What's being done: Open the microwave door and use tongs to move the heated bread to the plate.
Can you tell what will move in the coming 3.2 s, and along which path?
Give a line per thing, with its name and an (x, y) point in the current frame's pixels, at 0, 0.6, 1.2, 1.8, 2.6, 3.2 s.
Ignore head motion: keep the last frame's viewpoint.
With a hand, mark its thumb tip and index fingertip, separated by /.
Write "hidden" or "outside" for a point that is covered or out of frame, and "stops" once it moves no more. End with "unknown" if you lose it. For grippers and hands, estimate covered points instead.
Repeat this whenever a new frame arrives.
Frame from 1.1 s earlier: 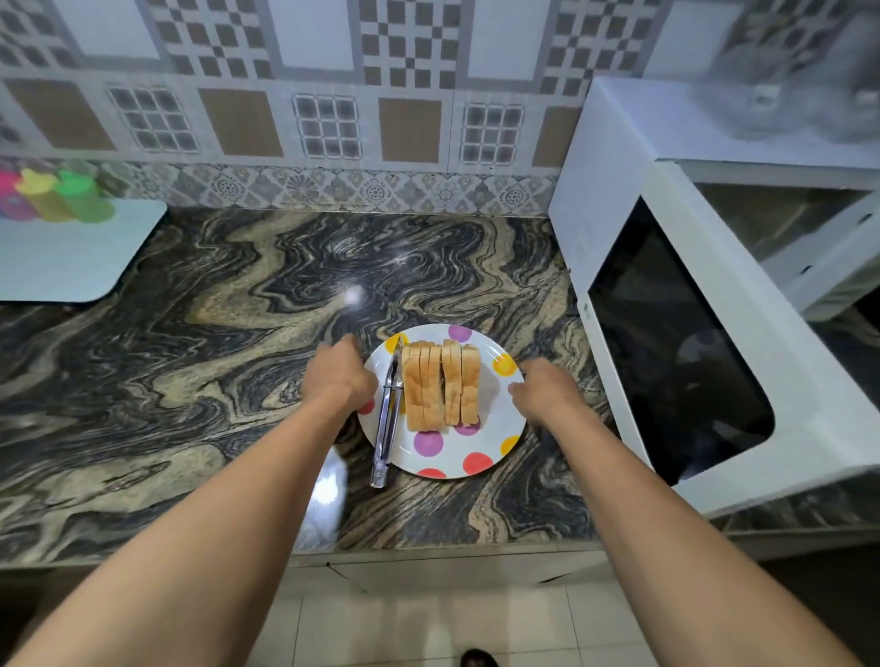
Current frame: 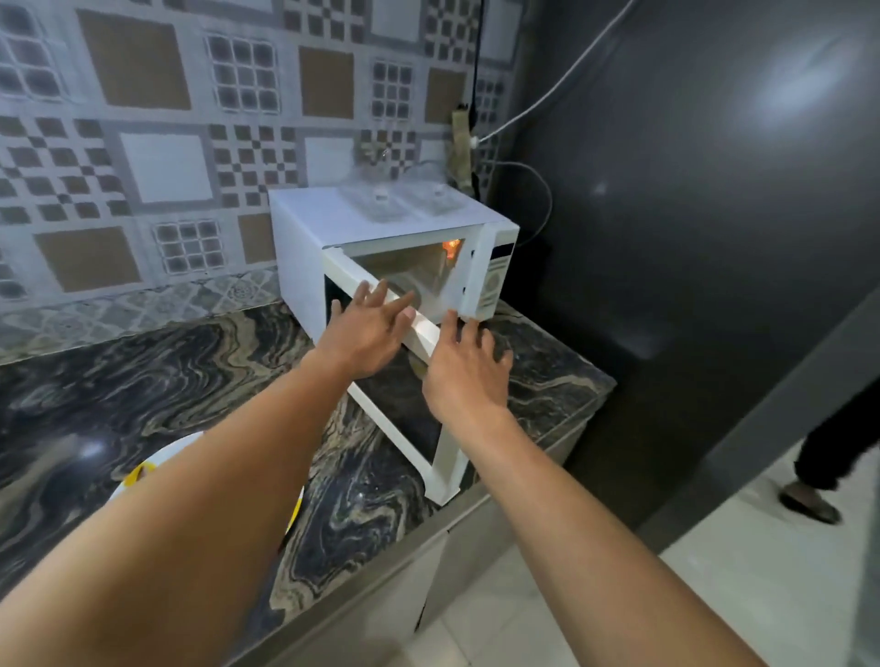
white microwave door with dark window: (389, 374) (427, 330) (428, 301) (422, 284) (425, 283) (429, 281)
left hand: (410, 309)/(411, 290) (463, 281)/(446, 258) (471, 258)/(444, 231) (460, 243)/(431, 217) (445, 239)/(424, 231) (439, 238)/(421, 230)
right hand: (436, 366)/(456, 307) (509, 312)/(503, 265) (490, 266)/(491, 233) (473, 238)/(470, 210) (465, 229)/(460, 227) (467, 230)/(462, 229)

